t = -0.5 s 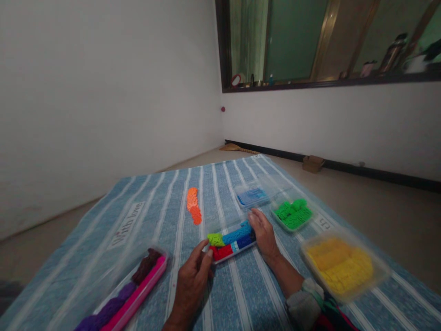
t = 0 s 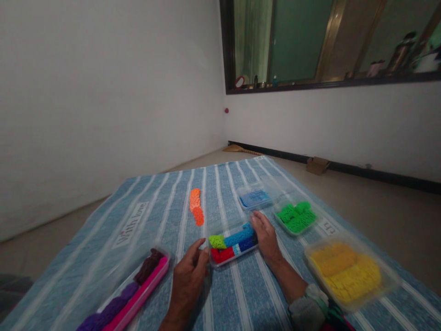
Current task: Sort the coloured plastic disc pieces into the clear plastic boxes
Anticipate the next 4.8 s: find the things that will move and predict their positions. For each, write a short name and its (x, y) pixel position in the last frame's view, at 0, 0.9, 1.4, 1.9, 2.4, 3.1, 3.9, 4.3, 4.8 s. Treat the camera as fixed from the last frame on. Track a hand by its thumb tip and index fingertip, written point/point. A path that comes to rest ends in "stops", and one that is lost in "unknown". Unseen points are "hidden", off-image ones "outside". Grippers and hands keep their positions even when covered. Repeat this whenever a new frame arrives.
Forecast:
stack of orange plastic discs: (198, 217) (198, 217) (198, 217) (200, 221) (200, 220) (203, 216) (209, 212) (211, 214) (211, 218)
left hand: (209, 248)/(206, 241) (186, 222)/(189, 219) (198, 218)/(194, 214) (200, 228)/(198, 215) (201, 226)/(199, 214) (202, 225)/(200, 213) (207, 221)/(213, 210) (208, 222)/(214, 215) (216, 217)/(214, 212)

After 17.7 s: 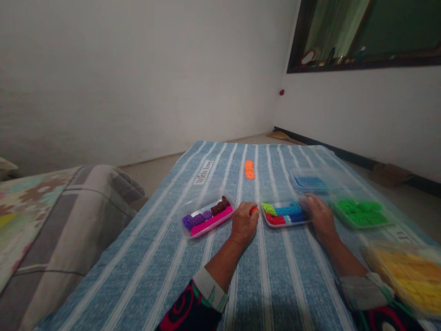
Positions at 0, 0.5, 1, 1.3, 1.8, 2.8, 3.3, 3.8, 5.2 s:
stack of orange plastic discs: (254, 211) (253, 209) (252, 207) (250, 206) (243, 197) (260, 192) (267, 192) (267, 195) (282, 188)
left hand: (256, 210)/(259, 210) (256, 210)/(259, 209) (254, 208)/(258, 208) (251, 207)/(256, 207) (246, 195)/(248, 194) (265, 189)/(261, 182) (272, 193)/(269, 187) (273, 195)/(271, 189) (254, 185)/(254, 181)

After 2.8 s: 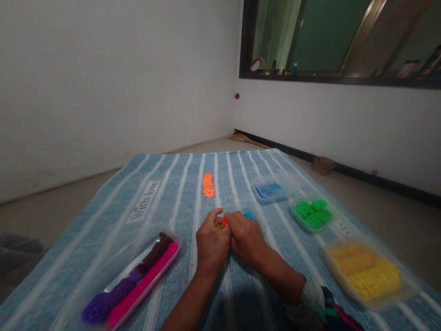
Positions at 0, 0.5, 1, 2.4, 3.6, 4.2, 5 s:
stack of orange plastic discs: (223, 222) (231, 223) (231, 225) (247, 210) (220, 216) (231, 219) (236, 221)
left hand: (228, 219)/(223, 208) (235, 225)/(233, 215) (237, 227)/(235, 217) (216, 215)/(215, 208) (223, 216)/(219, 205) (235, 223)/(231, 205) (238, 227)/(231, 204)
right hand: (229, 228)/(225, 225) (236, 229)/(226, 223) (236, 232)/(227, 228) (246, 216)/(241, 207) (241, 216)/(237, 202) (239, 223)/(229, 218) (238, 229)/(233, 221)

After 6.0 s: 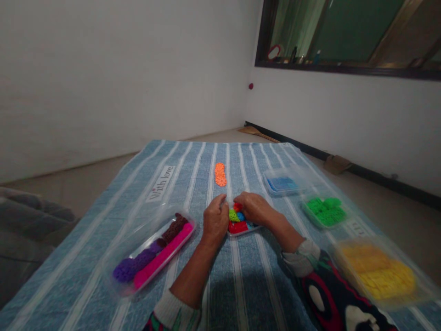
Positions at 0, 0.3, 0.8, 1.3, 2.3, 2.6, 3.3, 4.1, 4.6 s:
small bunch of orange plastic discs: (220, 180) (220, 180) (220, 180) (220, 180) (220, 180) (220, 180) (219, 180) (224, 177) (253, 184)
right hand: (241, 207)/(237, 209) (244, 208)/(236, 203) (245, 207)/(237, 202) (242, 207)/(236, 205) (250, 187)/(246, 189) (230, 183)/(227, 174) (222, 185)/(221, 179) (226, 182)/(228, 176) (253, 189)/(256, 187)

